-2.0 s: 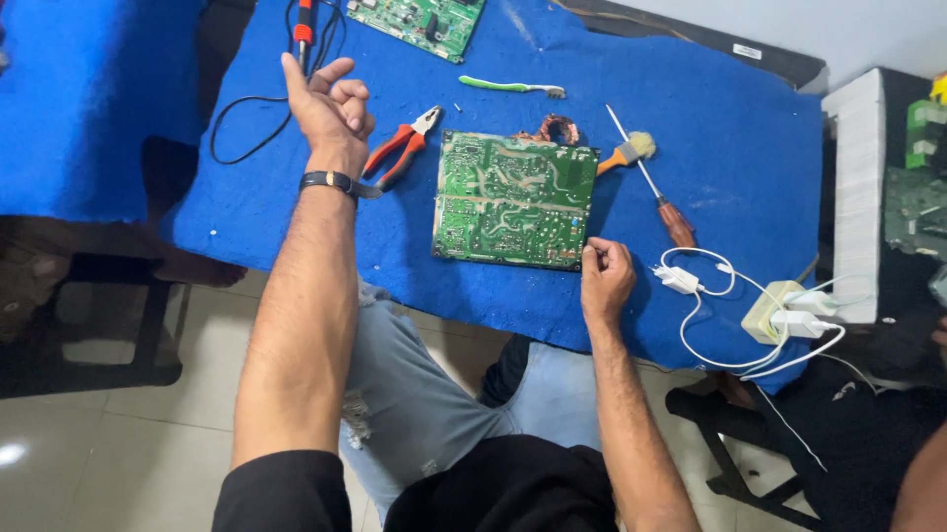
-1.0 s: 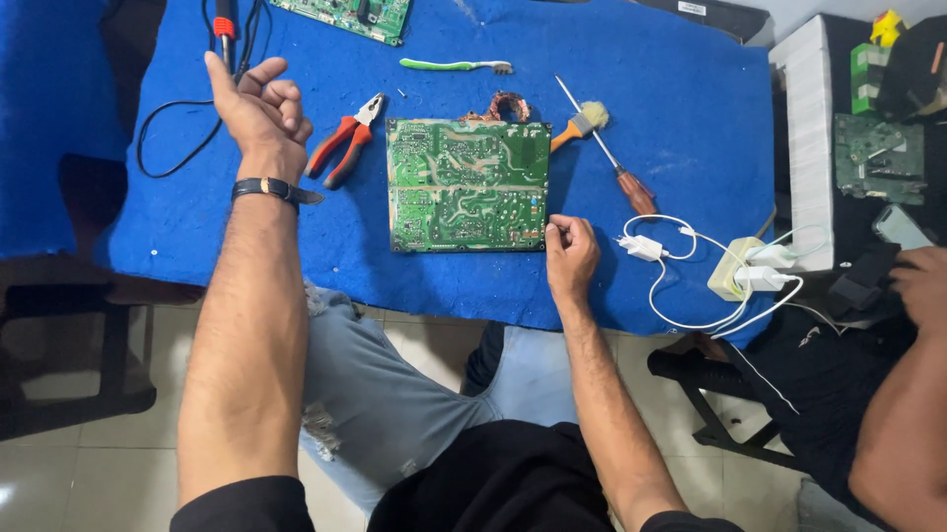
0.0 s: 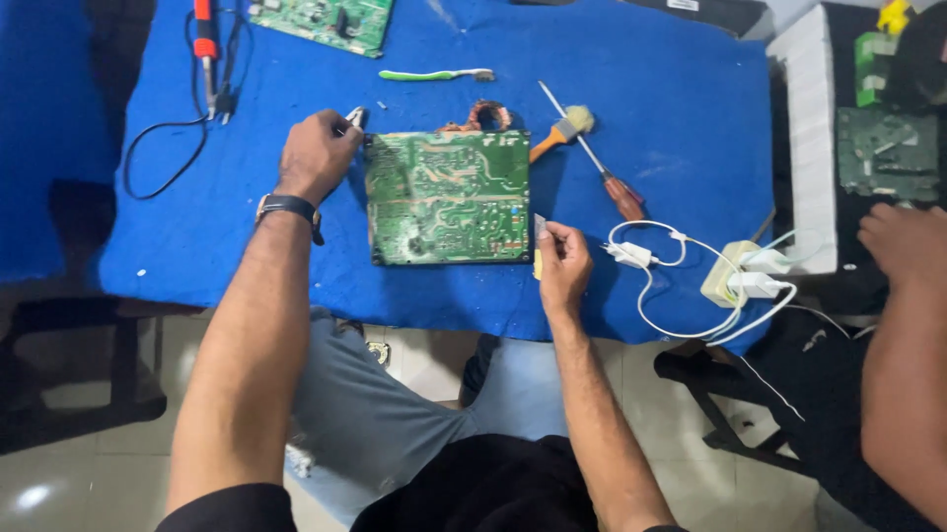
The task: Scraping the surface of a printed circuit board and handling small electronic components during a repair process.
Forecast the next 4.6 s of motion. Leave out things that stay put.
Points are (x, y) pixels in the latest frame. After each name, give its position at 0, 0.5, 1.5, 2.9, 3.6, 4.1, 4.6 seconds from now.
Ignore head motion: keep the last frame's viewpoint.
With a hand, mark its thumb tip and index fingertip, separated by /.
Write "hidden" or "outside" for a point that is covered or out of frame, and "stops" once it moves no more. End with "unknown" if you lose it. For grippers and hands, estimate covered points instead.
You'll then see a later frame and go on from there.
large green circuit board: (448, 198) (450, 196) (379, 149) (452, 179) stops
small blade with yellow grip: (539, 248) (545, 246) (557, 253) (558, 255) (527, 245) (528, 244) (538, 261)
left hand: (357, 130)/(351, 129) (432, 126)/(419, 125) (303, 99)/(296, 157) (441, 237)/(444, 260) (422, 228)/(412, 234) (371, 185)/(347, 181) (383, 189)/(379, 197)
right hand: (546, 233)/(548, 226) (552, 231)/(555, 222) (569, 235)/(577, 220) (559, 239)/(565, 224) (526, 248)/(534, 232) (525, 246)/(533, 231) (531, 242)/(540, 228)

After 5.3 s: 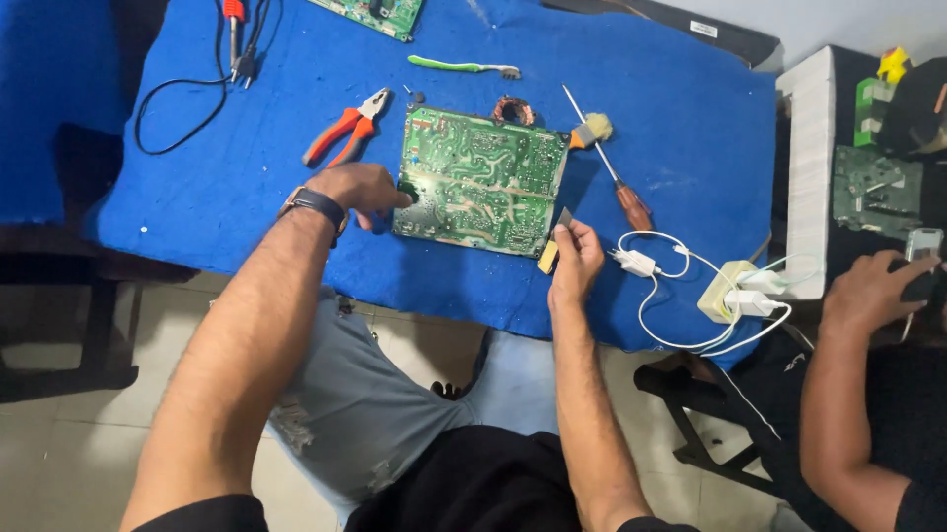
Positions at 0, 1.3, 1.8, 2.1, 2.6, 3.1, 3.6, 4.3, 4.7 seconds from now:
small blade with yellow grip: (553, 244) (575, 251) (520, 169) (511, 169) (509, 169) (503, 173) (500, 172) (501, 176) (498, 180)
left hand: (402, 204)/(384, 213) (430, 153)/(409, 160) (416, 161)/(405, 168) stops
right hand: (560, 226)/(566, 223) (587, 232)/(586, 230) (514, 168)/(518, 167) (510, 170)/(514, 176) (505, 170)/(513, 178) (501, 174)/(513, 174) (498, 175)/(509, 175) stops

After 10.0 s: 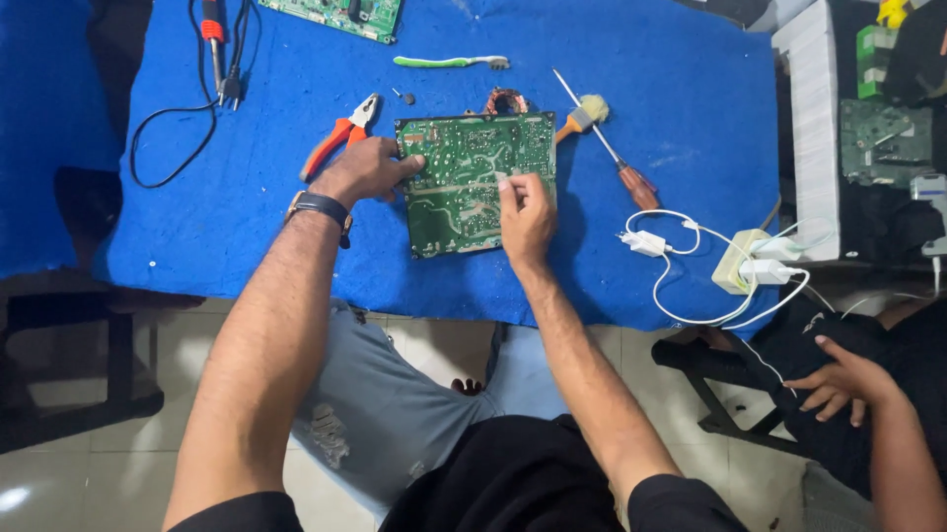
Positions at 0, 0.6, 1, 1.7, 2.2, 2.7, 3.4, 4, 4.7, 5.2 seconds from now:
small blade with yellow grip: (502, 177) (497, 183) (495, 184) (547, 239) (540, 240) stops
left hand: (422, 164)/(408, 173) (425, 167)/(405, 173) (424, 167)/(405, 176) (425, 179)/(399, 189) (425, 175)/(399, 180) (424, 128)/(395, 100) (424, 138)/(428, 124) (403, 145)/(419, 124) (430, 144)/(421, 150) (430, 173)/(423, 173)
right hand: (502, 183)/(507, 184) (497, 189)/(501, 190) (496, 189)/(502, 188) (568, 234)/(561, 223) (548, 241)/(555, 228) stops

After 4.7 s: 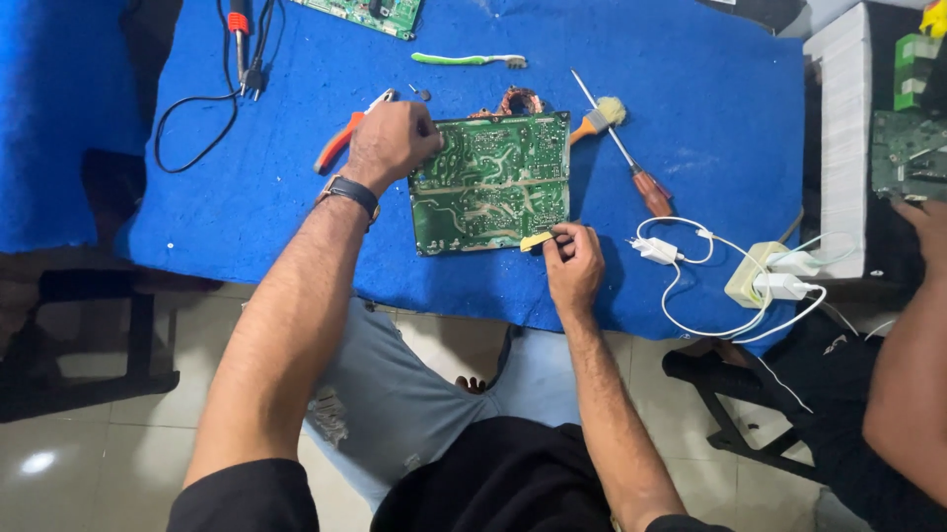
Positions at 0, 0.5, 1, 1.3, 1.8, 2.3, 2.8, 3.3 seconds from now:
large green circuit board: (490, 182) (490, 184) (482, 213) (483, 212) (483, 212) (481, 218) (481, 216) (460, 208)
small blade with yellow grip: (540, 238) (542, 239) (546, 242) (545, 243) (546, 241) (547, 241) (562, 234) (565, 232)
left hand: (439, 138)/(430, 144) (437, 167)/(431, 168) (443, 199)/(437, 196) (442, 198)/(436, 199) (444, 202)/(446, 193) (463, 169)/(449, 176) (455, 133)/(441, 153) (435, 135)/(418, 149)

